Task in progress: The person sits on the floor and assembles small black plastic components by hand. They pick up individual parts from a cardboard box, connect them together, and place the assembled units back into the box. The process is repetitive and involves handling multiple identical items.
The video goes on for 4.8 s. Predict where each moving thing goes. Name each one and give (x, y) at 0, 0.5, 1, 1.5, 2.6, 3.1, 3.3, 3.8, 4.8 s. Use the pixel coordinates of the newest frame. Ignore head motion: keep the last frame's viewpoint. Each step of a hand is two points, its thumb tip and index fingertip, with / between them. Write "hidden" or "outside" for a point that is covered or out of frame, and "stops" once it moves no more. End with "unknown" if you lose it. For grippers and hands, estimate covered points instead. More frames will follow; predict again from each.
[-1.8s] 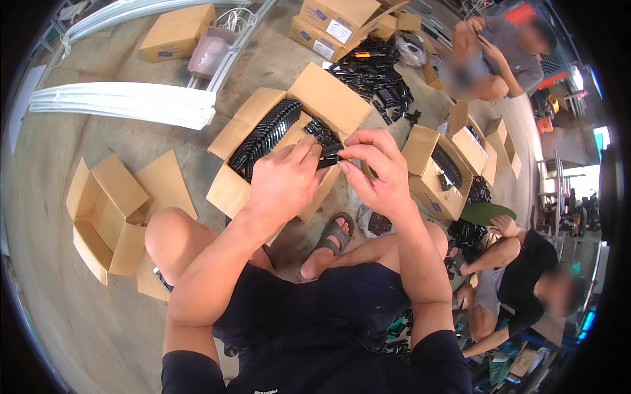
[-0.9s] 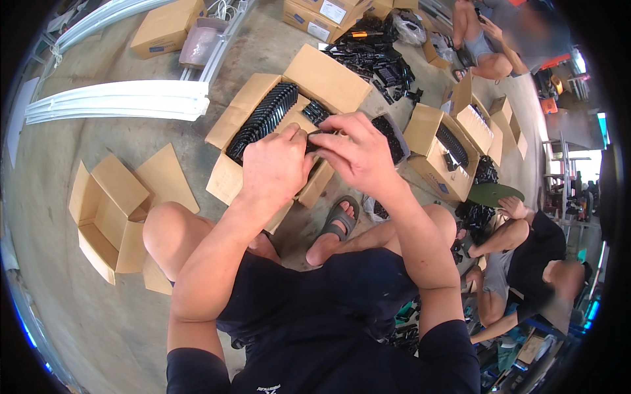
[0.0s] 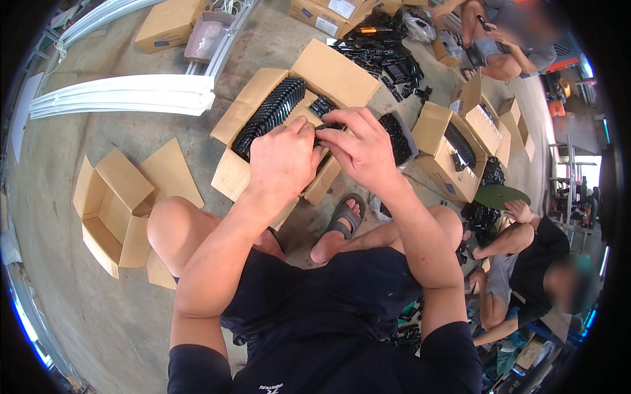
black T-shaped pipe joint: (321, 136) (321, 145) (324, 145) (326, 131) (322, 130) (337, 134) (345, 134) (355, 136) (323, 134)
left hand: (316, 150)/(309, 136) (314, 152)/(311, 139) (316, 153)/(314, 139) (318, 144)/(318, 122) (326, 146)/(318, 126) (333, 140)/(328, 114) (332, 138)/(329, 114) (339, 132)/(336, 113) (307, 111)/(316, 111)
right hand: (333, 144)/(326, 132) (327, 147)/(330, 134) (333, 147)/(333, 135) (337, 144)/(337, 132) (343, 136)/(343, 109) (346, 132)/(340, 113) (351, 126)/(345, 109) (357, 121)/(352, 110) (409, 173)/(411, 176)

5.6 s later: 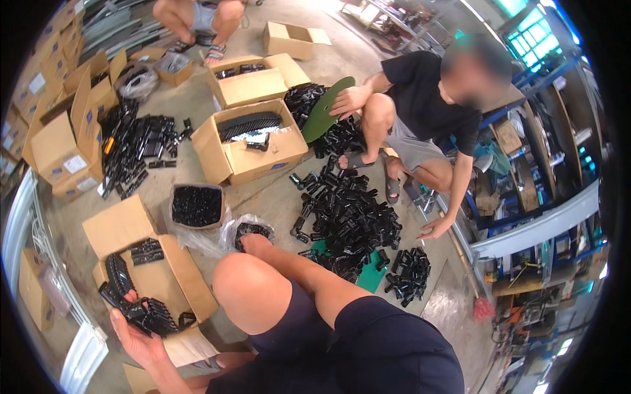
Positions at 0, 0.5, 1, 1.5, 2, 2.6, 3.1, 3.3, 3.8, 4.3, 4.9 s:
black T-shaped pipe joint: (136, 309) (117, 315) (110, 322) (104, 318) (106, 317) (104, 317) (104, 314) stops
left hand: (107, 321)/(110, 304) (103, 318)/(100, 310) (104, 328)/(98, 321) (105, 325)/(96, 320) (108, 324)/(98, 319) (106, 325)/(97, 320) (108, 324)/(99, 318) stops
right hand: (234, 251)/(237, 246) (174, 174)/(169, 169) (108, 307)/(106, 302) (107, 310)/(105, 306) (108, 310)/(109, 309) (110, 313)/(111, 310) (113, 312)/(114, 309) (112, 310)/(112, 309) (111, 309)/(112, 308) stops

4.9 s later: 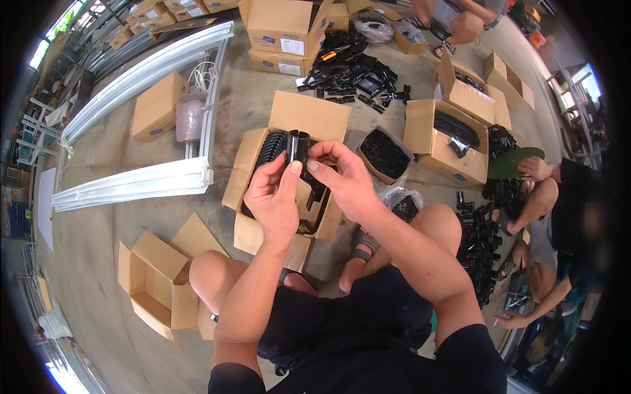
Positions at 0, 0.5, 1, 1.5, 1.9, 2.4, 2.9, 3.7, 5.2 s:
black T-shaped pipe joint: (301, 158) (302, 155) (288, 167) (285, 161) (289, 155) (270, 160) (303, 169) (311, 175) (327, 187)
left hand: (294, 166)/(285, 155) (295, 165)/(287, 155) (270, 155)/(274, 152) (263, 155)/(271, 149) (270, 153)/(271, 143) (251, 155)/(262, 146) (278, 164)/(296, 153) (307, 179)/(307, 169) (327, 199)/(324, 186)
right hand: (310, 160)/(309, 158) (313, 158)/(311, 160) (306, 182)/(301, 151) (301, 185)/(306, 176) (308, 175)/(307, 160) (308, 175)/(293, 157) (323, 170)/(314, 156) (325, 185)/(319, 168) (326, 190)/(324, 168)

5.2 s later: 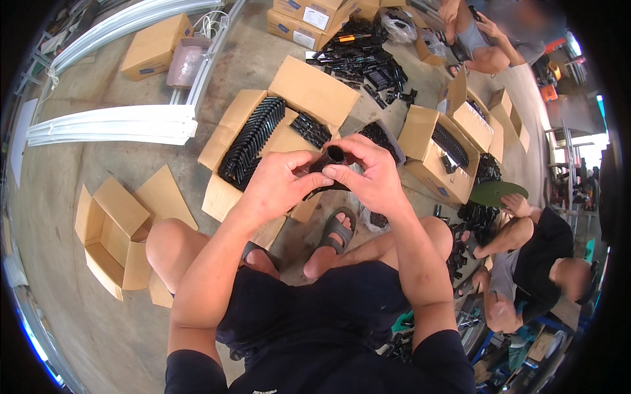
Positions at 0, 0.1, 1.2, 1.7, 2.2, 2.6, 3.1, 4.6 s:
black T-shaped pipe joint: (328, 167) (332, 166) (340, 271) (347, 196) (340, 167) (342, 163) (314, 161) (323, 152)
left hand: (325, 181)/(323, 166) (325, 173)/(328, 159) (327, 256)/(360, 254) (336, 181)/(356, 182) (341, 179)/(336, 161) (337, 176)/(335, 155) (313, 159)/(313, 140) (327, 157)/(321, 143)
right hand: (328, 170)/(330, 147) (332, 162)/(332, 143) (380, 268)/(342, 240) (363, 188)/(347, 147) (349, 167)/(343, 136) (344, 164)/(342, 134) (445, 160)/(439, 157) (391, 141)/(391, 140)

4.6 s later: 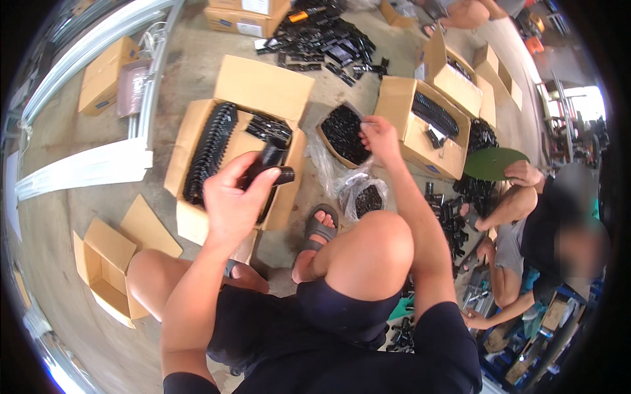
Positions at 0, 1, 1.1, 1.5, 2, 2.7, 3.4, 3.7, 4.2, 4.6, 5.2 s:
black T-shaped pipe joint: (267, 167) (247, 184) (245, 187) (246, 182) (245, 183) (243, 179) (256, 183) (255, 186) (254, 195) (233, 187) (258, 155)
small black bolt: (361, 122) (242, 185) (239, 188) hidden hidden hidden hidden hidden hidden hidden hidden
left hand: (272, 173)/(264, 156) (250, 190)/(239, 176) (248, 190)/(237, 178) (246, 188)/(236, 179) (247, 188)/(237, 182) (248, 185)/(236, 177) (243, 187)/(232, 160) (246, 189)/(236, 175) (241, 183)/(232, 173) (206, 174)/(211, 168) (244, 144)/(243, 142)
right hand: (363, 124)/(363, 123) (255, 187)/(246, 176) (251, 190)/(242, 180) (249, 188)/(242, 176) (256, 189)/(248, 178) (256, 179)/(249, 163) (260, 170)/(256, 145) (257, 172)/(252, 146) (274, 163)/(274, 133) (372, 191)/(375, 193) (349, 218)/(351, 217)

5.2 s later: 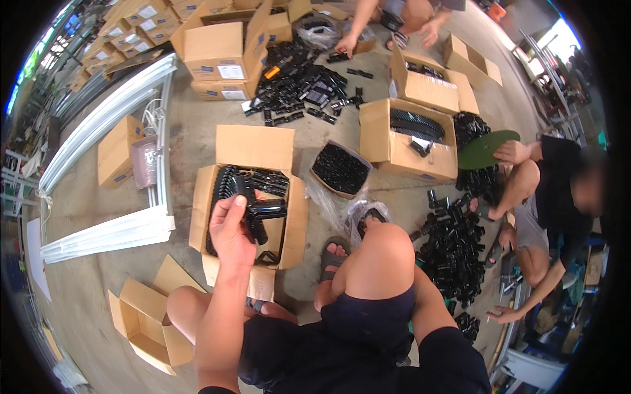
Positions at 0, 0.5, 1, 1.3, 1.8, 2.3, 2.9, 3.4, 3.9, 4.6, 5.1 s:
black T-shaped pipe joint: (252, 207) (247, 209) (233, 222) (233, 217) (239, 213) (238, 211) (230, 212) (231, 213) (231, 212) (237, 203) (250, 182)
left hand: (239, 200)/(238, 199) (231, 200)/(229, 199) (219, 214)/(216, 211) (219, 213)/(215, 210) (225, 208)/(221, 204) (228, 209)/(222, 204) (221, 212)/(216, 209) (221, 213)/(217, 209) (223, 215)/(218, 211) (231, 206)/(228, 202) (238, 196)/(231, 194)
right hand: (362, 245)/(364, 244) (392, 140)/(387, 139) (246, 201)/(243, 193) (239, 199)/(239, 198) (240, 197)/(244, 198) (245, 201)/(251, 202) (238, 204)/(244, 204) (236, 203)/(240, 205) (238, 206)/(243, 205) (250, 196)/(250, 194) (267, 173)/(263, 170)

